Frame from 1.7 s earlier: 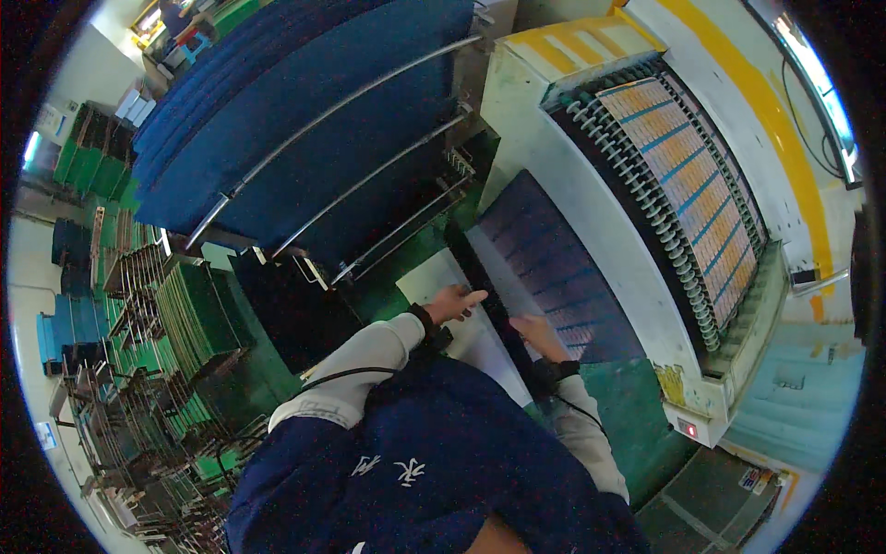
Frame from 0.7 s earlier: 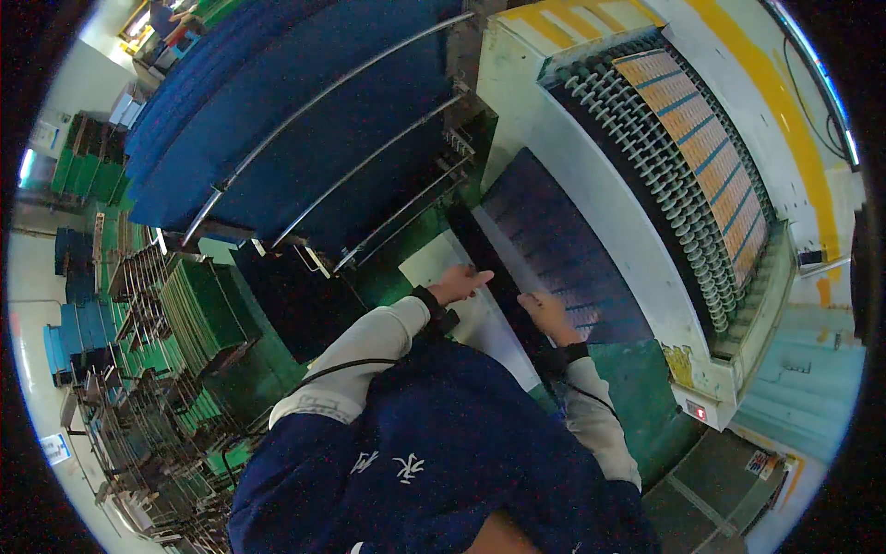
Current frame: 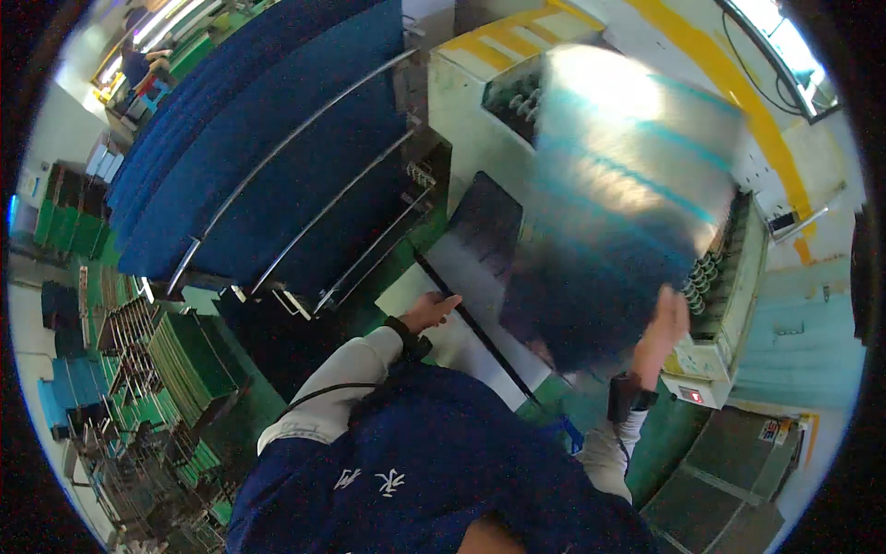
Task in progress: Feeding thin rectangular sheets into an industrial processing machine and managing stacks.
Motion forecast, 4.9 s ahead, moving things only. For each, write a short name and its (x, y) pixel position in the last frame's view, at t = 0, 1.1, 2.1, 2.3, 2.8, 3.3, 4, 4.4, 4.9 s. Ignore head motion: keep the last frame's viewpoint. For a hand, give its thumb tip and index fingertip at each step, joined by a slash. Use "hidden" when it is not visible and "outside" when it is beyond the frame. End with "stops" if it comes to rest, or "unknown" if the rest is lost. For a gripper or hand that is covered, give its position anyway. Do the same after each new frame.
copper-patterned sheet with blue stripes: (623, 215) (622, 184) (669, 143) stops
copper-patterned sheet with blue stripes: hidden hidden (479, 313) (474, 306) (507, 279) (624, 229) (603, 232) (609, 223) (616, 215)
right hand: (656, 293)/(654, 294) (631, 236)/(619, 237) (496, 331)/(503, 331) (501, 323)/(508, 323) (541, 310)/(549, 315) (610, 323)/(609, 318) (575, 289)/(568, 287) (583, 275)/(577, 273) (594, 263)/(586, 262)

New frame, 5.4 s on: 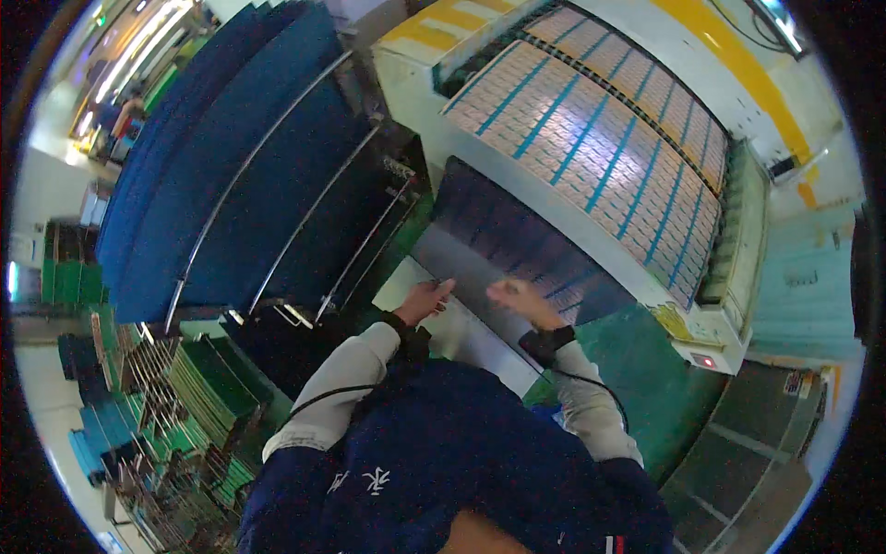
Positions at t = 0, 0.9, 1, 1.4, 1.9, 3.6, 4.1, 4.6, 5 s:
copper-patterned sheet with blue stripes: hidden (463, 304) (457, 306) (450, 307) (573, 237) (552, 223) (564, 210) (572, 192) (572, 192)
left hand: (453, 284)/(449, 295) (438, 296)/(434, 303) (437, 299)/(431, 307) (425, 315)/(424, 321) (418, 325)/(416, 333) (419, 321)/(417, 326) (413, 326)/(415, 330) (423, 318)/(424, 327) (419, 321)/(418, 327)
right hand: (496, 289)/(493, 289) (478, 312)/(482, 311) (475, 314)/(480, 311) (476, 314)/(484, 313) (591, 335)/(589, 331) (546, 297)/(538, 296) (562, 277)/(552, 276) (461, 333)/(465, 328) (446, 353)/(451, 348)

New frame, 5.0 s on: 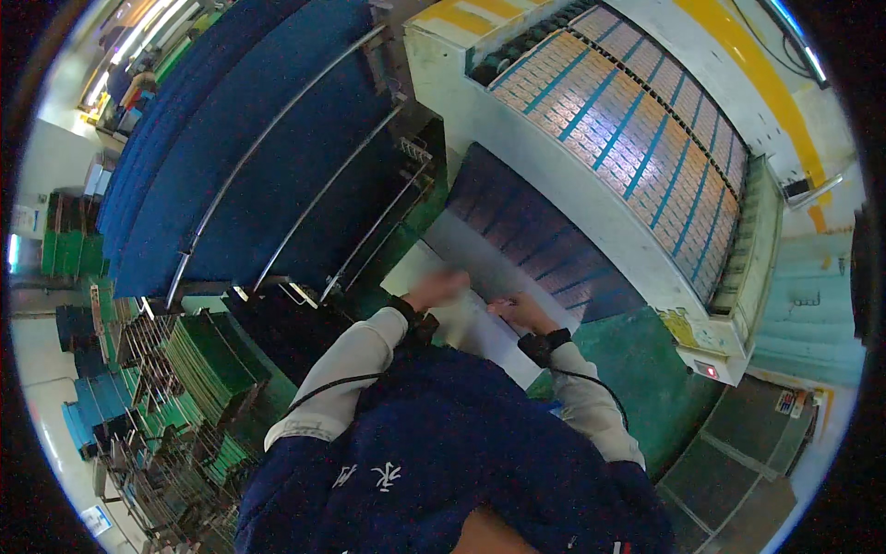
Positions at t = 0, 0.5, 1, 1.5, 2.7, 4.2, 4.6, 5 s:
copper-patterned sheet with blue stripes: (478, 298) (448, 313) (433, 327) (423, 346) (563, 337) (620, 266) (635, 237) (635, 237)
copper-patterned sheet with blue stripes: hidden hidden hidden hidden (458, 336) (449, 336) (451, 335) (435, 318)
left hand: (466, 274)/(460, 283) (449, 285)/(442, 295) (443, 294)/(437, 302) (430, 306)/(425, 314) (423, 316)/(422, 325) (420, 317)/(419, 326) (420, 315)/(419, 323) (420, 309)/(422, 318)
right hand: (491, 310)/(494, 307) (484, 315)/(489, 312) (472, 329)/(475, 324) (470, 331)/(476, 331) (613, 355)/(612, 348) (600, 261)/(583, 262) (493, 305)/(489, 304) (444, 351)/(449, 345)

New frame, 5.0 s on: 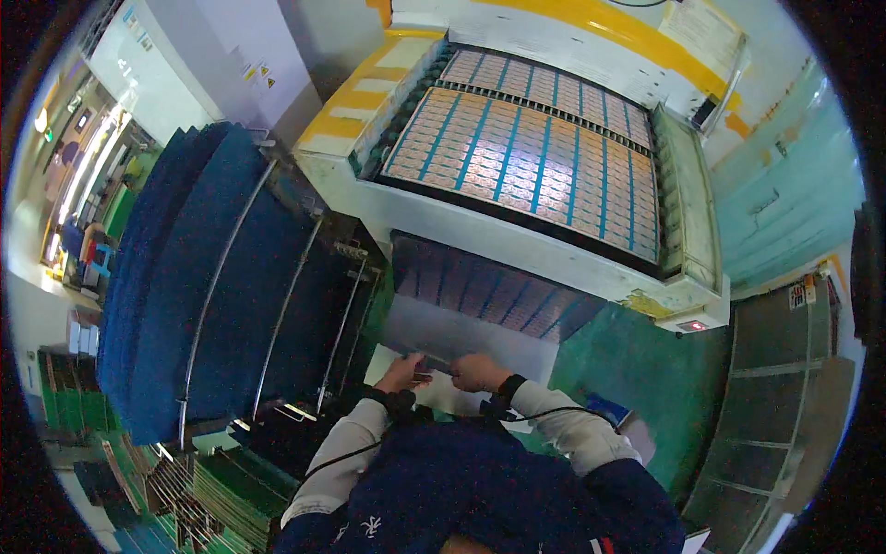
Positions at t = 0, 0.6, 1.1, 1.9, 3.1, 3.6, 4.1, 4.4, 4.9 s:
copper-patterned sheet with blue stripes: (440, 363) (457, 344) (555, 256) (532, 241) (535, 208) (544, 200) stops
copper-patterned sheet with blue stripes: hidden (491, 302) (491, 302) (491, 302) (491, 302) (491, 302) (513, 322) (507, 328) (487, 337)
left hand: (422, 353)/(427, 362) (397, 371)/(398, 378) (388, 368)/(388, 377) (372, 376)/(377, 377) (366, 393)/(368, 397) (362, 396)/(363, 405) (365, 400)/(366, 409) (362, 411)/(361, 416) (360, 411)/(361, 417)
right hand: (458, 380)/(460, 375) (498, 360)/(503, 362) (575, 346)/(571, 338) (540, 301)/(531, 304) (540, 263)/(528, 269) (564, 331)/(566, 328) (582, 357)/(592, 348) (583, 360)/(595, 352) (565, 354)/(577, 350)

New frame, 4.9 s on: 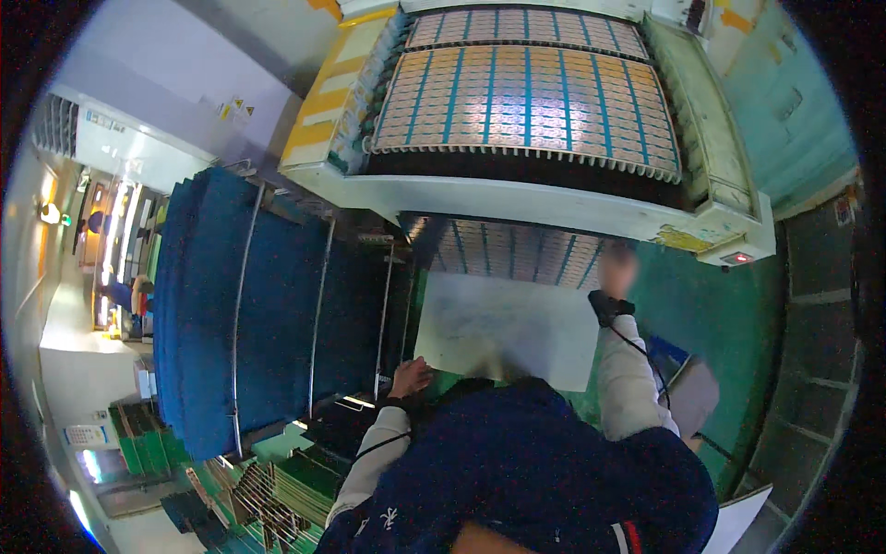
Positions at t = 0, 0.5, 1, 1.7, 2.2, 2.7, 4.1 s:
copper-patterned sheet with blue stripes: (512, 252) (502, 262) (475, 290) (526, 191) (494, 213) (529, 174) (528, 134)
left hand: (421, 359)/(424, 364) (394, 299)/(398, 298) (440, 339)/(445, 338) (444, 358)/(445, 360) (430, 344)/(434, 352) (435, 366)/(431, 363) (423, 363)/(424, 366)
right hand: (609, 253)/(621, 247) (610, 269)/(614, 266) (518, 294)/(522, 288) (598, 252)/(603, 239) (562, 284)/(560, 281) (551, 226)/(546, 227) (616, 268)/(625, 259)

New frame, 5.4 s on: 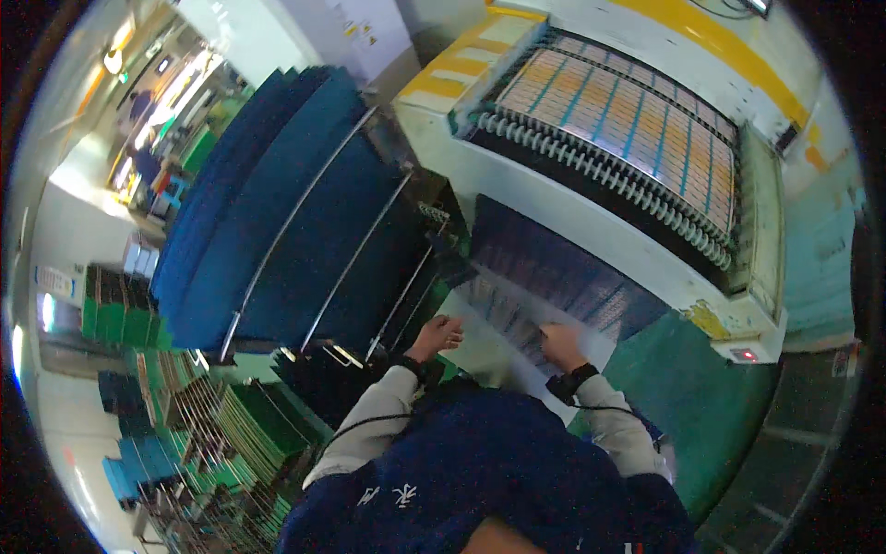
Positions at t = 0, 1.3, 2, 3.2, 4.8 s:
copper-patterned sheet with blue stripes: (505, 312) (444, 316) (587, 192) (604, 140) (604, 140)
copper-patterned sheet with blue stripes: hidden (473, 324) (508, 339) (512, 333) (579, 250)
left hand: (456, 319)/(459, 326) (470, 314)/(470, 326) (471, 316)/(475, 329) (472, 316)/(475, 325) (432, 349)/(431, 352)
right hand: (544, 336)/(545, 334) (522, 328)/(534, 326) (648, 277)/(647, 270) (548, 285)/(544, 290) (617, 320)/(625, 311)

